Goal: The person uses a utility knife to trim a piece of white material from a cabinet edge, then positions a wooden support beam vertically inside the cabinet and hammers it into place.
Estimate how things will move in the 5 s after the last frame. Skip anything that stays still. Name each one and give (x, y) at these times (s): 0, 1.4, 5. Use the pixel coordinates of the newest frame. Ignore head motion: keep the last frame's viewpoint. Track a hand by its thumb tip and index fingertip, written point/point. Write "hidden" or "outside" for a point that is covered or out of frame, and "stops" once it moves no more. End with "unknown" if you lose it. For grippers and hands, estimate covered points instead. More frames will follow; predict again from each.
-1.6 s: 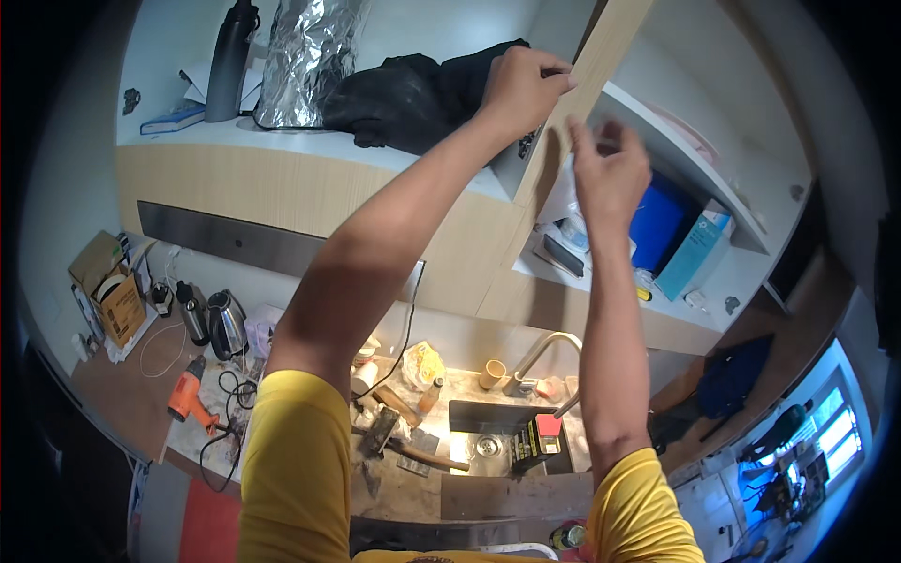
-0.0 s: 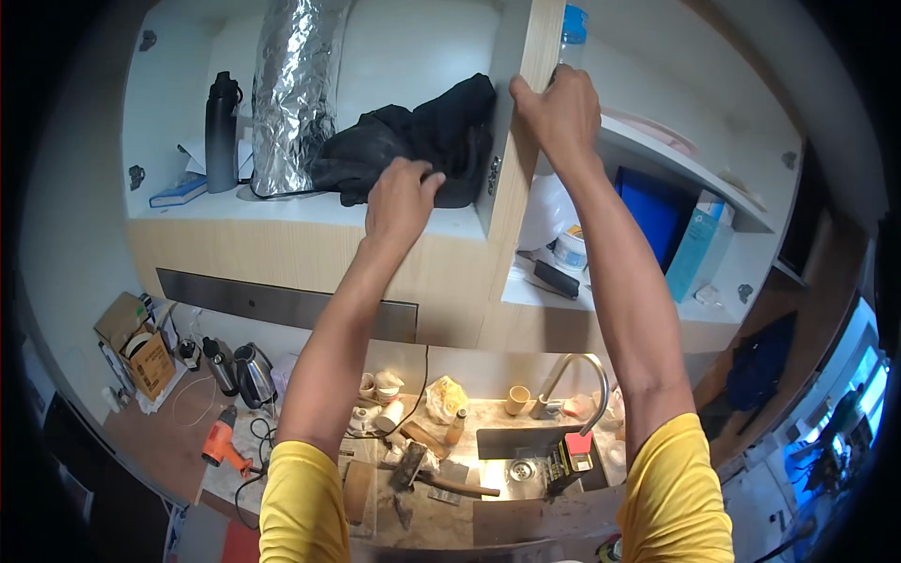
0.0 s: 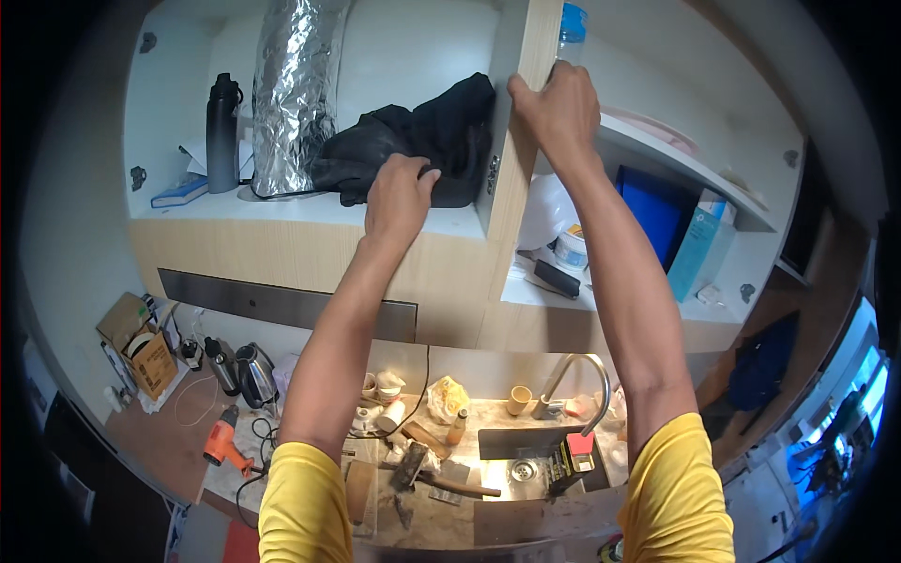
claw hammer with wooden handle: (449, 484) (449, 484) (445, 513)
left hand: (431, 175)/(420, 166) (408, 202)/(397, 192) unknown
right hand: (516, 84)/(549, 80) outside (458, 546)/(450, 545)

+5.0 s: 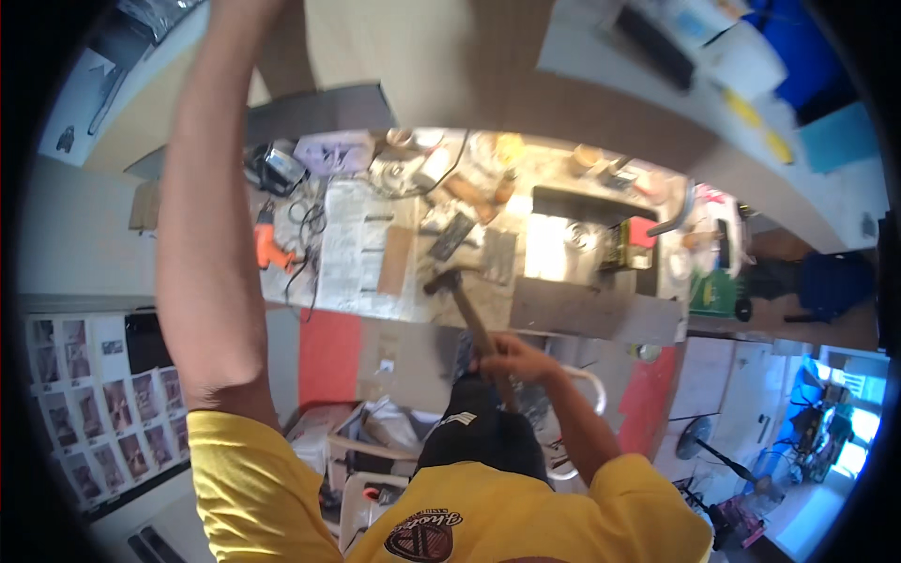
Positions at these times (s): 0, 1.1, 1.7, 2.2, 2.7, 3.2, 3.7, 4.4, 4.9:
claw hammer with wooden handle: (473, 324) (648, 174) (665, 91) (658, 50) outside hidden hidden hidden hidden
right hand: (485, 353)/(480, 347) (615, 176)/(623, 169) (647, 120)/(667, 117) (650, 90)/(675, 81) outside unknown

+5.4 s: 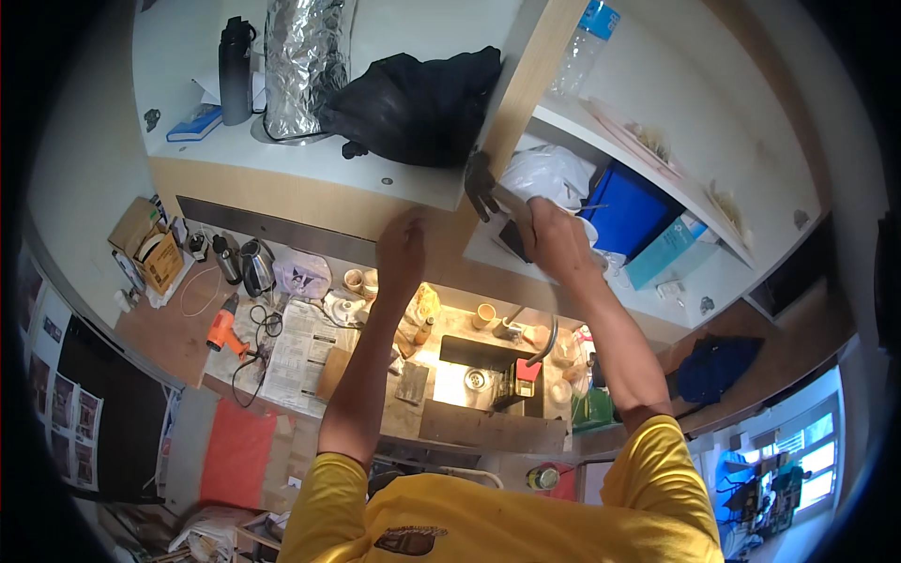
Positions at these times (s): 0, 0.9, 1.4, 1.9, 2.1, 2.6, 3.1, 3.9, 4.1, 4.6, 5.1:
claw hammer with wooden handle: (512, 205) (552, 142) (585, 96) (634, 12) outside (556, 110) (487, 248) (468, 258) (475, 268) (471, 287) (478, 277)
left hand: (424, 228)/(425, 211) (477, 183)/(461, 153) (460, 203)/(455, 157) (469, 217)/(457, 173) (466, 219)/(458, 175) (440, 217)/(447, 181) (403, 340)/(401, 325) (424, 445)/(419, 430) (413, 461)/(407, 446) (403, 462)/(399, 448) (417, 441)/(412, 427)
right hand: (520, 220)/(534, 213) (560, 156)/(575, 162) (573, 88)/(589, 87) (625, 23)/(638, 39) outside/(644, 9) (560, 127)/(578, 129) (493, 253)/(503, 251) (481, 269)/(490, 267) (480, 278)/(490, 275) (483, 298)/(490, 296) (492, 284)/(500, 282)

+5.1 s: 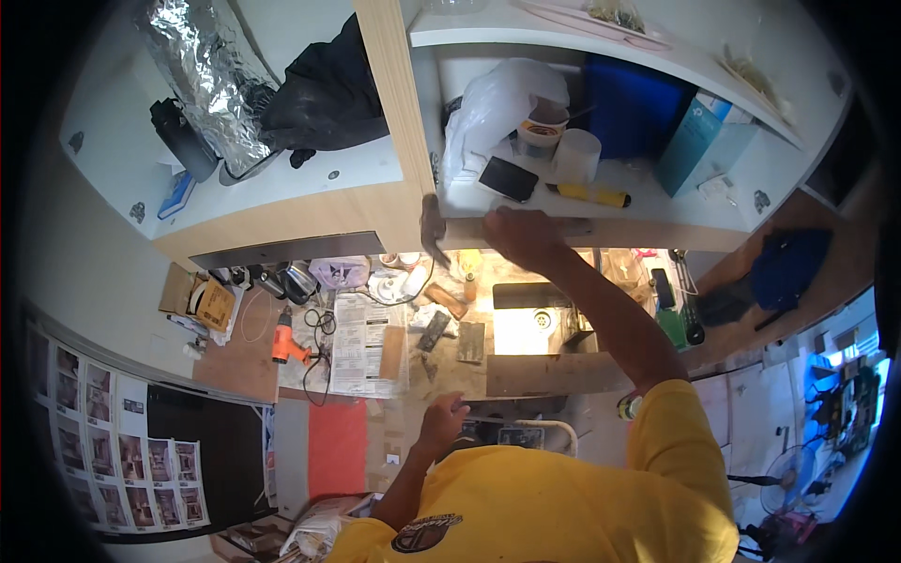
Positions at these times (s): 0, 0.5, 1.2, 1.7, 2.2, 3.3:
claw hammer with wooden handle: (473, 229) (473, 198) (552, 427) (546, 431) (490, 226) hidden
left hand: (466, 407)/(460, 393) (387, 260)/(378, 243) (412, 174)/(415, 167) (374, 45)/(392, 35) (449, 171)/(406, 114) unknown
right hand: (491, 232)/(500, 227) (487, 212)/(499, 200) (549, 435)/(556, 432) (537, 437)/(545, 440) (512, 258)/(510, 213) unknown

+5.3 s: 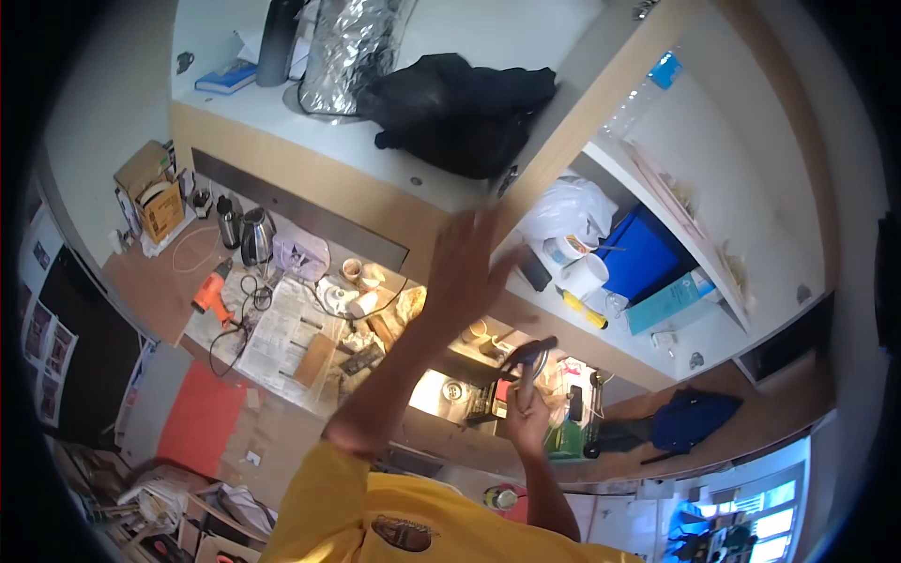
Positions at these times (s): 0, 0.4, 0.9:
claw hammer with wooden handle: (527, 383) (511, 457) (451, 506)
left hand: (515, 247)/(498, 210) (557, 172)/(539, 130) (547, 156)/(526, 114)
right hand: (511, 392)/(516, 386) (496, 465)/(502, 470) (440, 513)/(447, 517)

